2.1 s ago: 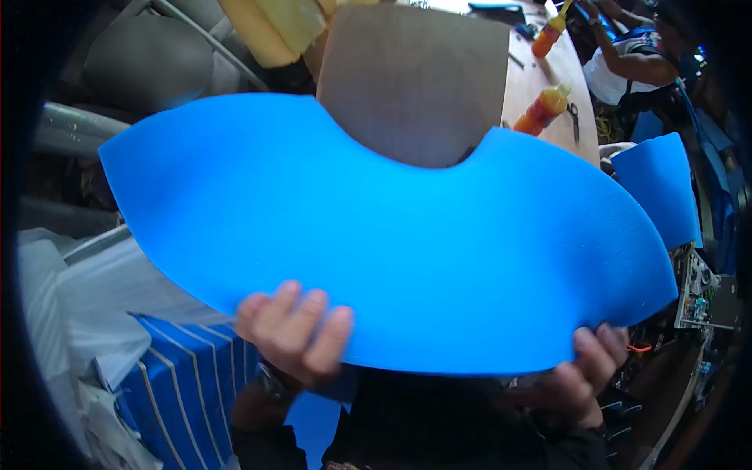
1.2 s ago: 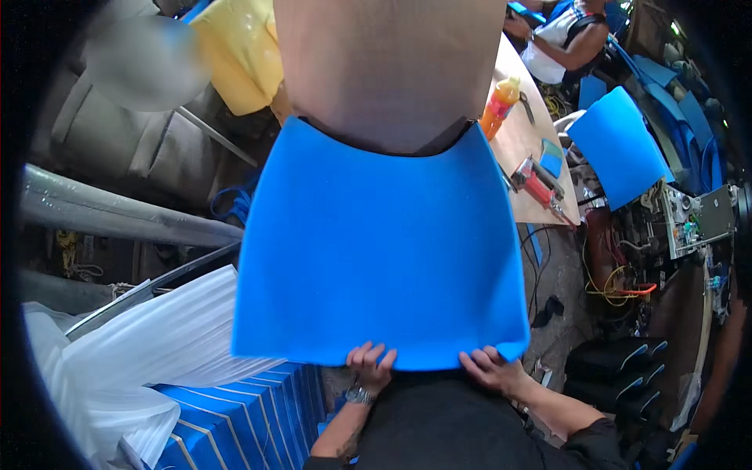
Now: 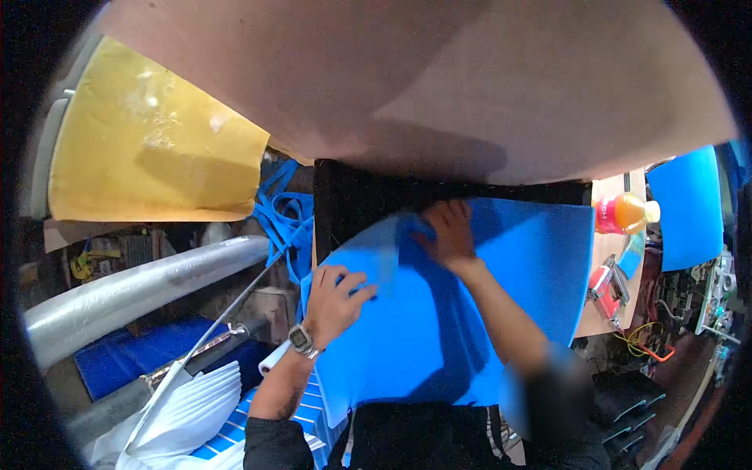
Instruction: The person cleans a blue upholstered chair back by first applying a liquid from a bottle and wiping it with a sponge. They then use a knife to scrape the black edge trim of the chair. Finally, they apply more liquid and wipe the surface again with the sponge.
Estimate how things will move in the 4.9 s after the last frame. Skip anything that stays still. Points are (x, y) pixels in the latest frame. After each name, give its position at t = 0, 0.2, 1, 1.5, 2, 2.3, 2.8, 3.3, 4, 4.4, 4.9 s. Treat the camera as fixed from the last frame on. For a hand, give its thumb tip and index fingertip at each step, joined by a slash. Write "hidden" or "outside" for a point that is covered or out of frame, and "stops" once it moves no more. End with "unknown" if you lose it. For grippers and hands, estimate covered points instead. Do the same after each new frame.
blue foam sheet: (441, 300) (433, 303) (439, 298) (439, 301) (443, 309) (452, 318) (440, 320) (431, 328) (422, 321) (429, 318) (430, 314)
plastic bottle of amber liquid: (623, 214) (623, 214) (623, 214) (623, 214) (596, 217) (615, 199) (694, 275) (551, 234) (436, 195) (449, 191) (436, 177)
left hand: (360, 297)/(374, 291) (352, 298)/(360, 294) (398, 233)/(388, 190) (410, 233)/(396, 186) (417, 220)/(424, 201) (412, 277)/(419, 265) (388, 227)/(391, 209) (356, 272)/(360, 259) (343, 295)/(356, 285) (341, 294)/(355, 284) (375, 289)/(382, 267)
right hand: (418, 238)/(421, 212) (429, 262)/(428, 243) (420, 232)/(440, 189) (454, 237)/(471, 197) (615, 221)/(608, 198) (586, 212)/(585, 202) (690, 287)/(699, 261) (566, 256)/(562, 221) (424, 208)/(430, 190) (407, 209)/(425, 188) (396, 203)/(423, 176)

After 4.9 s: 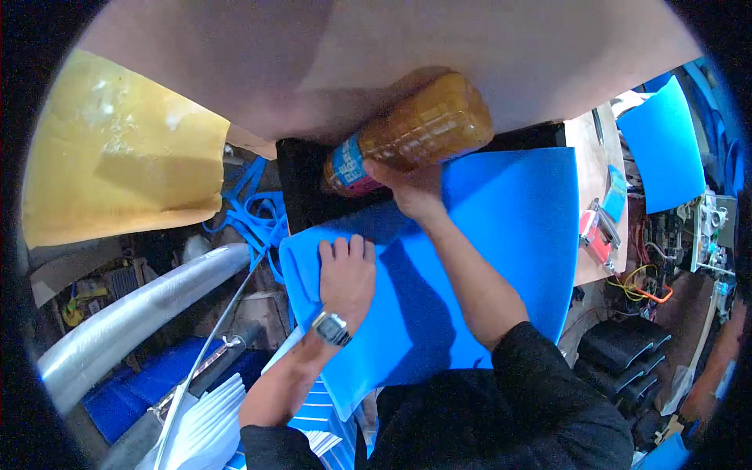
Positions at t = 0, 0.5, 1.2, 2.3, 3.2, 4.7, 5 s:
blue foam sheet: (423, 282) (432, 283) (447, 287) (441, 297) (434, 294) (436, 295) (431, 289)
plastic bottle of amber liquid: (405, 139) (407, 135) (437, 142) (420, 155) (411, 139) (514, 98) (491, 107)
left hand: (361, 265)/(365, 241) (359, 283)/(366, 263) (415, 266)/(423, 247) (407, 290)/(410, 272) (409, 285)/(415, 264) (413, 288)/(424, 266) (417, 290)/(420, 268)
right hand: (368, 170)/(392, 140) (364, 169)/(399, 131) (413, 188)/(437, 132) (368, 216)/(379, 167) (361, 186)/(379, 149) (517, 165)/(515, 104) (509, 164)/(502, 107)

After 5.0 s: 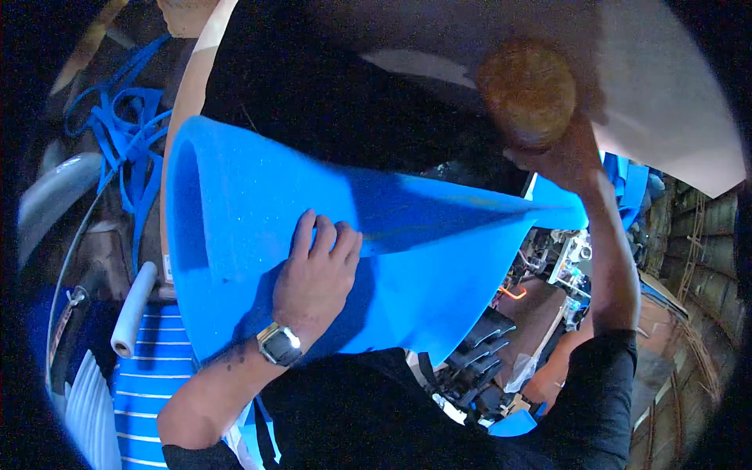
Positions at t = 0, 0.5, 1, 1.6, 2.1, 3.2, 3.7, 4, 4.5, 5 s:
blue foam sheet: (364, 264) (369, 261) (371, 267) (355, 276) (385, 253) (345, 226) (328, 206) (339, 219) (357, 241) (336, 231)
plastic bottle of amber liquid: (529, 96) (495, 96) (490, 124) (441, 85) (408, 97) (568, 216) (526, 176) (515, 172) (540, 189) (540, 189)
left hand: (344, 263)/(350, 233) (340, 260)/(350, 233) (342, 258)/(338, 231) (331, 263)/(339, 233) (322, 258)/(320, 235) (366, 182)/(369, 123) (453, 178)/(458, 131) unknown
right hand: (512, 155)/(530, 101) (503, 148)/(518, 86) (475, 181)/(490, 142) (455, 82)/(446, 77) (447, 110)/(422, 91) (573, 234)/(567, 212) (529, 189)/(528, 165) (511, 178)/(511, 159) (442, 172)/(467, 136) (395, 156)/(421, 124)

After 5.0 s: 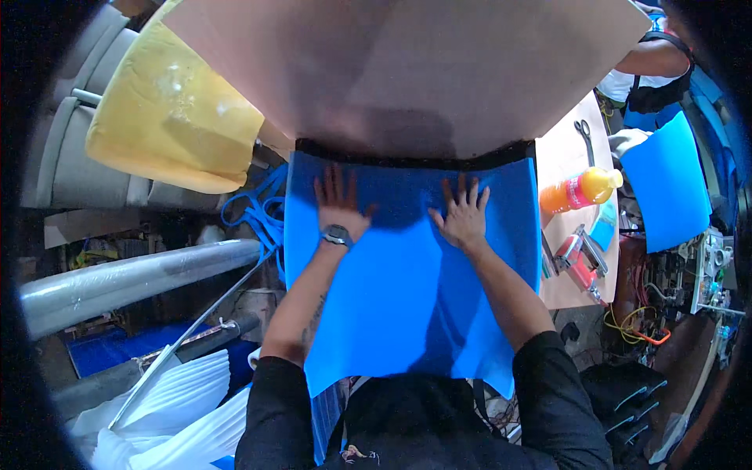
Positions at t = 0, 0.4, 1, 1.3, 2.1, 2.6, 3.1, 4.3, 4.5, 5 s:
blue foam sheet: (405, 270) (405, 273) (407, 280) (411, 272) (410, 282) (435, 294) (488, 350) (428, 280) stops
long knife: (549, 255) (549, 255) (549, 255) (549, 255) (513, 209) (558, 273) (620, 364) (540, 212) (539, 211) (535, 223)
left hand: (376, 202)/(350, 168) (390, 219)/(365, 183) (391, 337)/(382, 303) (392, 352)/(381, 321) (528, 199)/(491, 163) (508, 271)/(486, 232) (594, 364)/(604, 349) (507, 198)/(490, 194) (511, 196)/(494, 192) (515, 195)/(495, 190)
right hand: (433, 210)/(449, 181) (429, 215)/(447, 187) (430, 338)/(441, 311) (459, 394)/(462, 389) (523, 233)/(528, 228) (560, 264)/(552, 255) (612, 357)/(608, 342) (565, 241)/(557, 223) (565, 241)/(558, 223) (555, 251)/(549, 232)

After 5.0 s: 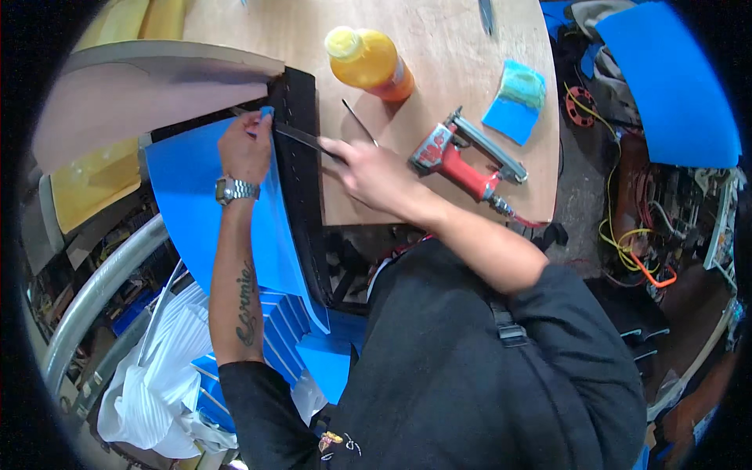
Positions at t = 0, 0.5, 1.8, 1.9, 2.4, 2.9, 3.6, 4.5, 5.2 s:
blue foam sheet: (211, 217) (252, 219) (263, 236) (263, 236) (263, 240) (259, 248) (269, 268) (258, 264) (265, 275)
long knife: (300, 137) (303, 163) (296, 184) (313, 200) (321, 231) (334, 268) (335, 285) (338, 306) (331, 292)
left hand: (270, 116)/(258, 116) (265, 107)/(255, 108) (267, 179)/(261, 177) (269, 182)/(263, 179) (269, 184)/(264, 180) (261, 189)/(260, 182) (299, 235)/(283, 214) (314, 286)/(290, 266) (310, 296)/(301, 282)
right hand: (337, 165)/(326, 142) (343, 193)/(329, 170) (328, 217)/(320, 195) (355, 238)/(345, 217) (362, 268)/(355, 249) (373, 301)/(366, 285) (361, 313)/(359, 299) (368, 332)/(364, 320) (354, 314)/(345, 305)

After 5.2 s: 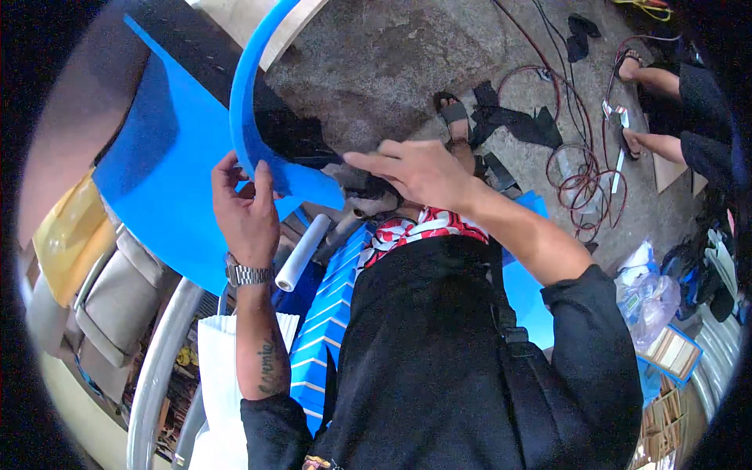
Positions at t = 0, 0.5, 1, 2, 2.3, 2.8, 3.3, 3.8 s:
blue foam sheet: (188, 176) (189, 168) (170, 199) (49, 305) hidden hidden hidden hidden
plywood chair shell with black back: (94, 100) (94, 100) (85, 118) (85, 288) (86, 165) hidden hidden hidden
long knife: (323, 157) (436, 160) (363, 130) hidden hidden hidden hidden hidden
left hand: (264, 162)/(243, 152) (209, 227)/(178, 222) (216, 260)/(220, 250) (88, 361)/(82, 324) (59, 328)/(64, 301) unknown
right hand: (391, 177)/(356, 159) (470, 203)/(479, 182) (356, 99)/(352, 120) unknown

